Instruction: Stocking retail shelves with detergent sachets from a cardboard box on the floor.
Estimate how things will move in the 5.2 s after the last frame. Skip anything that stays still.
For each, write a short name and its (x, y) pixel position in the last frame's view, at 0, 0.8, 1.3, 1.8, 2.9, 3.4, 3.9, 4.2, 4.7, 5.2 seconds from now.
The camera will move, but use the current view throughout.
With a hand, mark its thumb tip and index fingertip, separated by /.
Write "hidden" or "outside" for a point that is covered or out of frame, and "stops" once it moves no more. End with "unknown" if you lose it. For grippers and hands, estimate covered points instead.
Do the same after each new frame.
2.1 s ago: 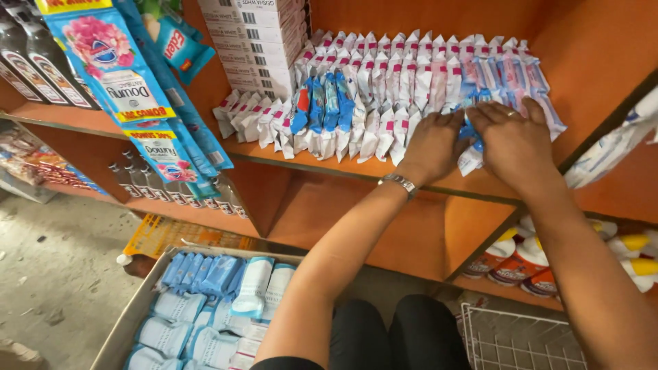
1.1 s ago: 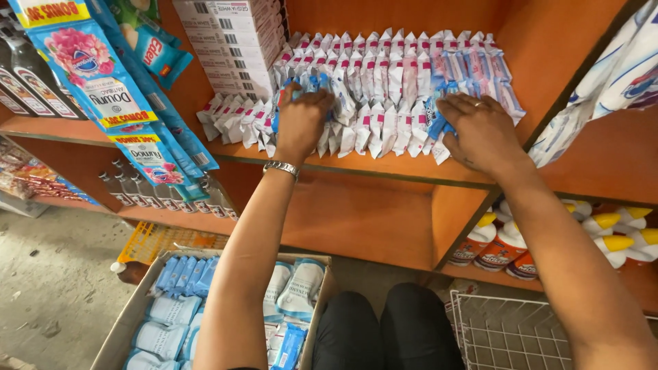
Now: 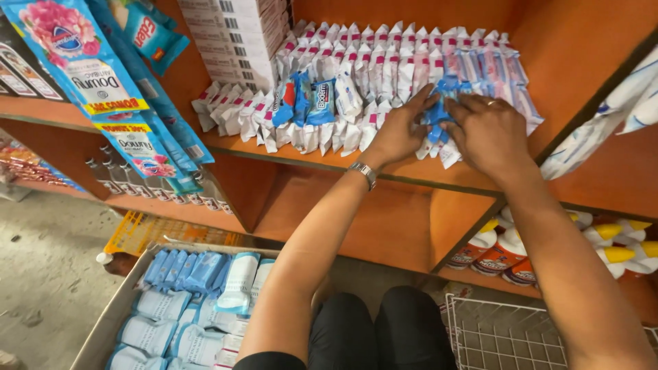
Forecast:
blue printed soap packet: (322, 102) (322, 102) (322, 102) (322, 102) (328, 90) (405, 105) (422, 103) (416, 104) (413, 111) (413, 111)
white soap packet: (347, 96) (348, 90) (424, 112) (427, 111) (423, 111) (423, 111) hidden hidden hidden hidden
left hand: (426, 131)/(431, 82) (347, 103)/(352, 95) (414, 131)/(422, 123) (425, 120)/(427, 105) (323, 112)/(332, 108) (386, 116)/(399, 110) (412, 121)/(423, 112) (410, 117)/(416, 108) (358, 108)/(360, 90) (306, 114)/(302, 102)
right hand: (442, 126)/(448, 101) (445, 123)/(450, 99) (447, 124)/(451, 101) (441, 132)/(446, 95) (427, 132)/(430, 104) (429, 131)/(431, 104) (429, 133)/(435, 98) (425, 135)/(426, 89) (411, 128)/(415, 100) (407, 126)/(411, 98)

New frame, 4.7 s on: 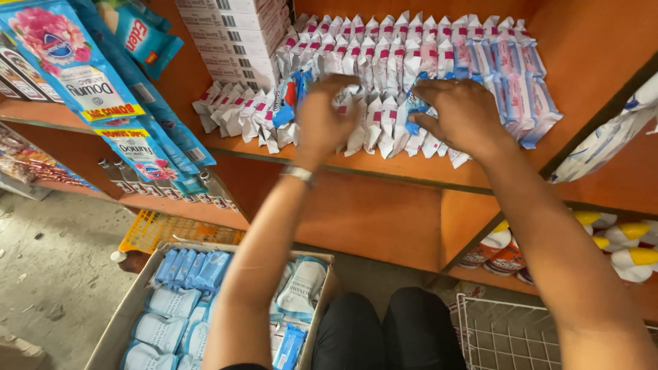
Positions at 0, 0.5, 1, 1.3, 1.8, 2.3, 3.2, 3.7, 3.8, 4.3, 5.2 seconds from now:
blue soap packet with red patch: (285, 103) (285, 103) (285, 103) (285, 103) (285, 103) (290, 103) (384, 103) (384, 95) (385, 96) hidden hidden
blue soap packet: (301, 85) (301, 87) (399, 100) (401, 97) (393, 104) (393, 104) hidden hidden hidden hidden hidden
left hand: (357, 101)/(359, 82) (305, 109)/(300, 96) (385, 113)/(389, 101) (392, 112)/(393, 101) (376, 113)/(376, 101) (286, 127)/(299, 107) (384, 113)/(380, 95) (387, 113)/(381, 92) (387, 113)/(380, 93) (356, 161)/(347, 122) (246, 367)/(235, 356)
right hand: (414, 120)/(417, 91) (410, 118)/(413, 89) (411, 120)/(415, 89) (410, 120)/(413, 83) (402, 121)/(401, 94) (402, 121)/(400, 95) (402, 123)/(402, 85) (400, 120)/(397, 88) (401, 119)/(397, 86) (386, 134)/(384, 89) (277, 361)/(271, 342)

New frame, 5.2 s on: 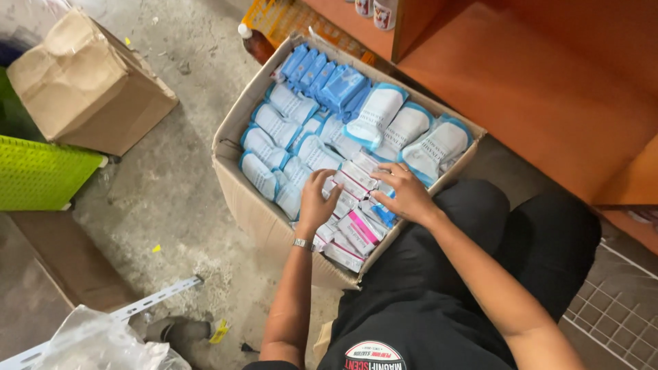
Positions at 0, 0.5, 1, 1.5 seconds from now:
left hand: (340, 186)/(334, 172) (303, 231)/(298, 226) (330, 223)/(299, 223) (323, 212)/(297, 217)
right hand: (373, 195)/(371, 176) (361, 177)/(367, 155) (358, 190)/(367, 160) (342, 208)/(361, 153)

